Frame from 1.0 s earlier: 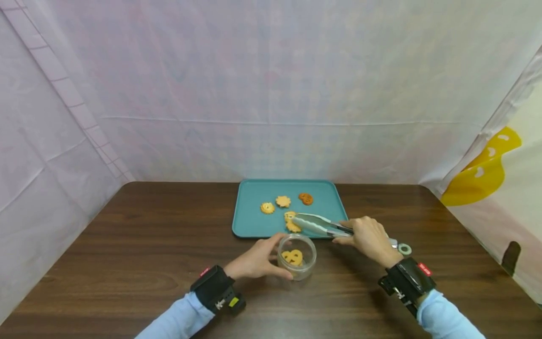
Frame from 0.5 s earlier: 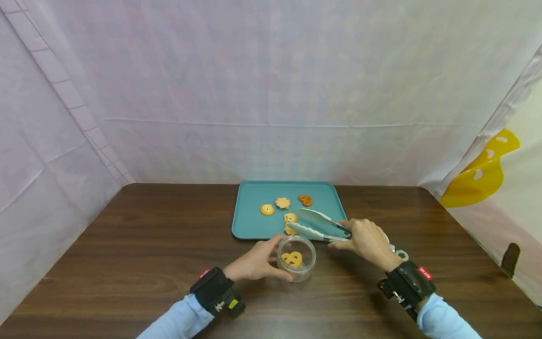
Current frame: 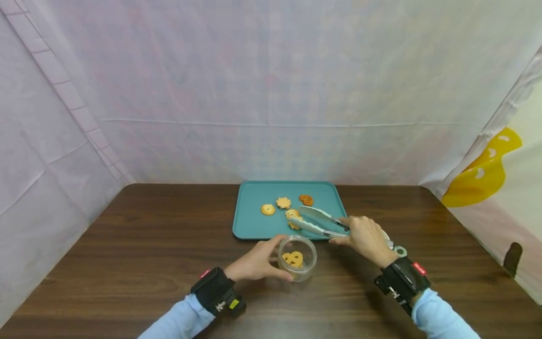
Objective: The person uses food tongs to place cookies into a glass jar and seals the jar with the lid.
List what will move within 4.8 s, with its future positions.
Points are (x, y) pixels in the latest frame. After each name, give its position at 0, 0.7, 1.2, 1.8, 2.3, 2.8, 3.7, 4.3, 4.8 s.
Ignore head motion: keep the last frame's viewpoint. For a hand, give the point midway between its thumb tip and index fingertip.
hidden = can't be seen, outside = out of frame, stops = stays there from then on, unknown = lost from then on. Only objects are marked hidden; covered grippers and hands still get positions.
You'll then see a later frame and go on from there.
mint-tipped food tongs: (334, 227) (333, 229) (335, 229) (343, 233) (347, 236) (351, 245) (345, 258) stops
golden flower-shaped cookie: (294, 225) (299, 221) (301, 219) (305, 218) (304, 220) (302, 230) (294, 251) stops
right hand: (332, 230) (330, 234) (334, 234) (343, 235) (347, 241) (350, 248) (343, 261) stops

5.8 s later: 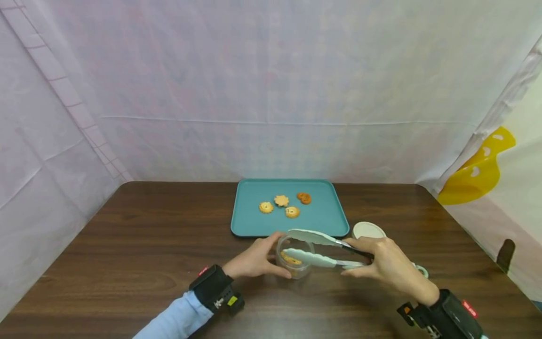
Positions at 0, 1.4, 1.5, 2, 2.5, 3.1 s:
mint-tipped food tongs: (343, 255) (336, 221) (333, 221) (327, 220) stops
right hand: (339, 257) (333, 224) (329, 223) (321, 223) stops

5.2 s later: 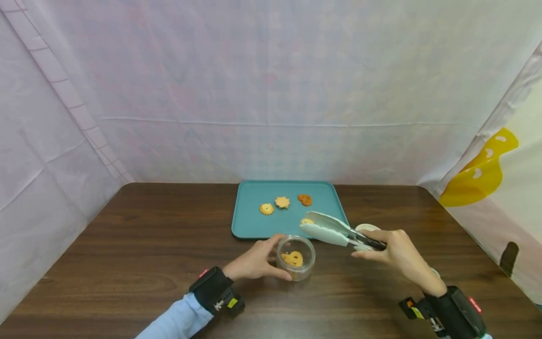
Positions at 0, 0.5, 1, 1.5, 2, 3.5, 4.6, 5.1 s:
mint-tipped food tongs: (353, 238) (358, 246) (352, 253) (347, 256) (346, 256) (346, 260) (350, 222) (346, 212)
round pale swirl cookie: (307, 222) (309, 234) (302, 244) (296, 250) (295, 250) (295, 257) stops
right hand: (354, 243) (357, 251) (351, 257) (343, 261) (342, 261) (341, 263) (347, 225) (345, 215)

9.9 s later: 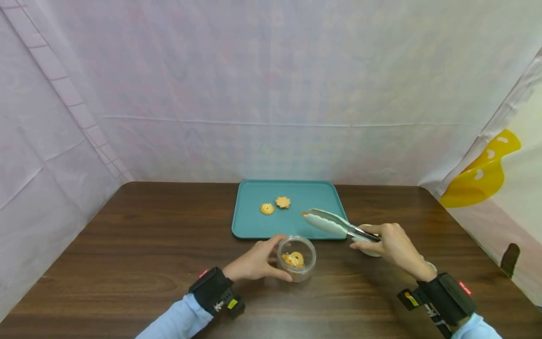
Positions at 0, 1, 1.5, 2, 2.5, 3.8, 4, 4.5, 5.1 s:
mint-tipped food tongs: (353, 232) (354, 249) (350, 252) (347, 253) (348, 255) (349, 261) (349, 261) (350, 258) (345, 237)
brown pretzel-shaped cookie: (308, 215) (297, 236) (295, 242) (294, 243) (294, 244) (295, 254) stops
right hand: (353, 236) (352, 253) (347, 256) (345, 257) (344, 258) (345, 264) (345, 264) (346, 261) (342, 239)

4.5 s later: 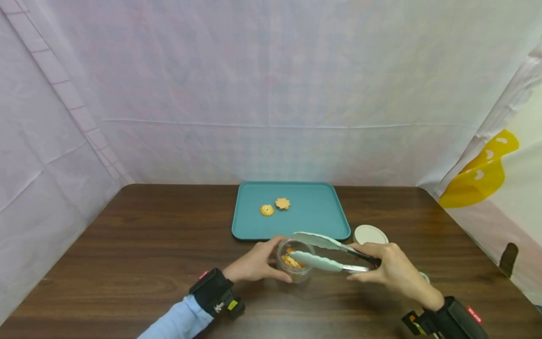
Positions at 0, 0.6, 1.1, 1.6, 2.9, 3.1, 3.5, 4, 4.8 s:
mint-tipped food tongs: (349, 259) (344, 237) (338, 224) (332, 218) (322, 214) (321, 214) (320, 214) (320, 214) (324, 217)
right hand: (345, 262) (341, 240) (334, 225) (327, 220) (317, 216) (316, 216) (315, 218) (315, 216) (322, 219)

